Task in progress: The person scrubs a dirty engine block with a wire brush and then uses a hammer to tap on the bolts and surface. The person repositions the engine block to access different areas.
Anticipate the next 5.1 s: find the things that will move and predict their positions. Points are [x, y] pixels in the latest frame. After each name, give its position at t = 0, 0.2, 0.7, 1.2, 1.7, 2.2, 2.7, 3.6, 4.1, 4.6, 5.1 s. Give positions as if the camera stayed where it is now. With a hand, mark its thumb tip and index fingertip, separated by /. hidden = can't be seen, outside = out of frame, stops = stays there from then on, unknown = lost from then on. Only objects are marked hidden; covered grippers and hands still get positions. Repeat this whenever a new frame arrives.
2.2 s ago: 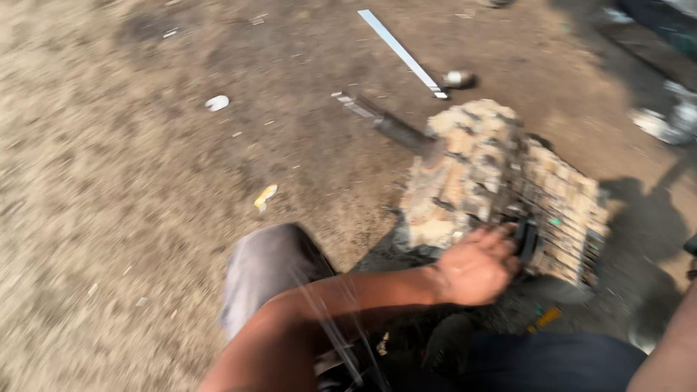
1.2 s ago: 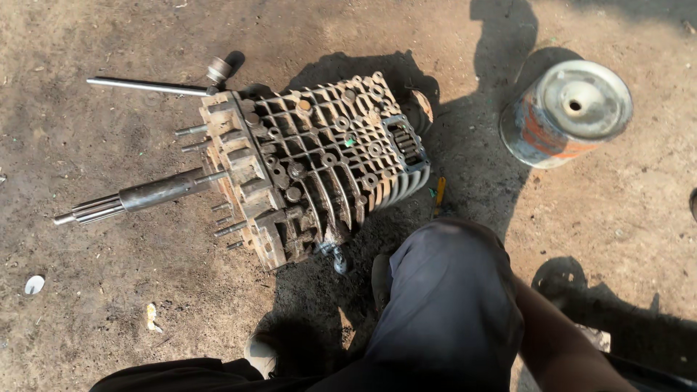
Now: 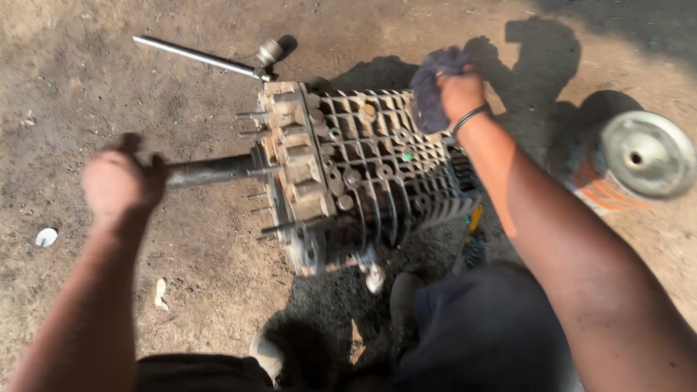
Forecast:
ribbed metal engine block with shaft: [365, 174] [372, 184] [395, 184] [387, 201] [386, 209] [392, 219] [387, 215] [372, 260] [378, 240] [382, 232] [386, 202]
dark blue rag: [436, 87] [403, 80] [425, 118] [413, 155] [419, 167] [416, 179] [375, 196] [150, 296] [178, 290] [227, 308] [193, 237]
left hand: [160, 158]/[143, 144] [155, 142]/[140, 144] [172, 167]/[169, 178] [174, 185]/[168, 186] [197, 219]/[191, 221] [201, 211]/[191, 228] [193, 197]/[178, 212] [236, 285]/[212, 286] [251, 284]/[220, 274] [275, 304]/[267, 305] [238, 239]/[229, 239]
right hand: [440, 71]/[445, 63] [406, 88]/[416, 79] [424, 125]/[428, 122] [412, 166]/[423, 146] [420, 179]/[435, 157] [414, 188]/[435, 170] [384, 205]/[386, 198] [204, 296]/[187, 274] [195, 270]/[198, 272] [217, 302]/[224, 303] [175, 224]/[177, 231]

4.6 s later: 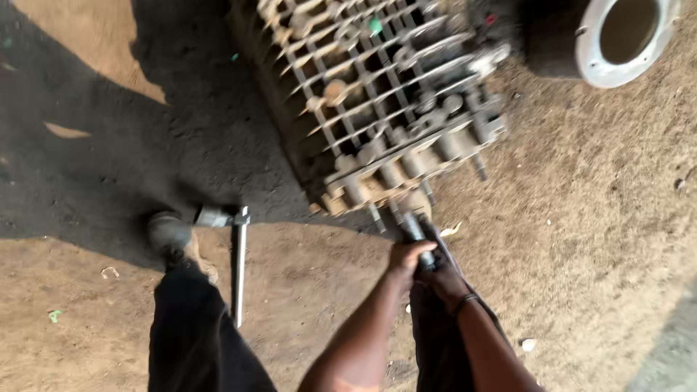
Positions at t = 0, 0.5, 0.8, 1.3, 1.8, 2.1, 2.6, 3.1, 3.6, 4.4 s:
ribbed metal engine block with shaft: [370, 82] [329, 88] [280, 88] [335, 143] [346, 158] [411, 153] [339, 204] [341, 164] [497, 55] [497, 55]
dark blue rag: [428, 268] [364, 289] [332, 273] [381, 323] [386, 340] [390, 335] [387, 342] [458, 252] [500, 199] [463, 195]
left hand: [432, 244]/[432, 244] [366, 266]/[367, 268] [335, 257]/[329, 251] [381, 297]/[378, 296] [393, 311]/[390, 307] [406, 306]/[400, 299] [392, 325]/[391, 324] [453, 257]/[450, 258] [455, 189]/[456, 198] [350, 244]/[346, 245]
right hand: [420, 279]/[424, 268] [352, 309]/[359, 301] [320, 282]/[318, 264] [371, 333]/[367, 318] [372, 338]/[377, 319] [379, 329]/[383, 320] [377, 345]/[376, 318] [447, 266]/[448, 242] [497, 193]/[496, 183] [455, 198]/[481, 188]

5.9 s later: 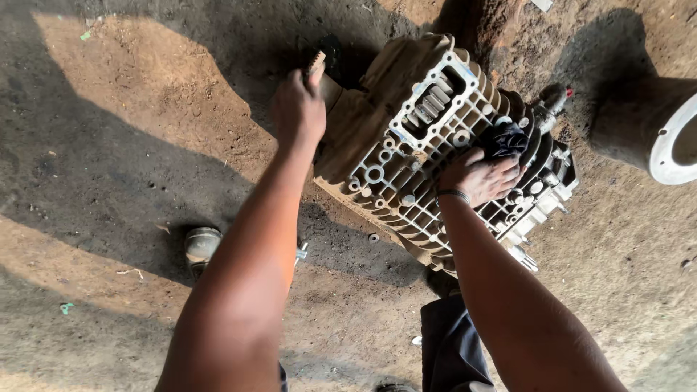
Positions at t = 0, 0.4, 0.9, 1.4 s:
ribbed metal engine block with shaft: [438, 155] [445, 158] [469, 153] [573, 116]
dark blue rag: [502, 142] [504, 141] [534, 133] [692, 85]
left hand: [316, 75]/[301, 77] [315, 213]/[292, 204] [335, 243]/[317, 239] [511, 137]/[474, 118]
right hand: [484, 150]/[520, 159] [484, 149]/[522, 154] [514, 143]/[557, 147] [659, 93]/outside

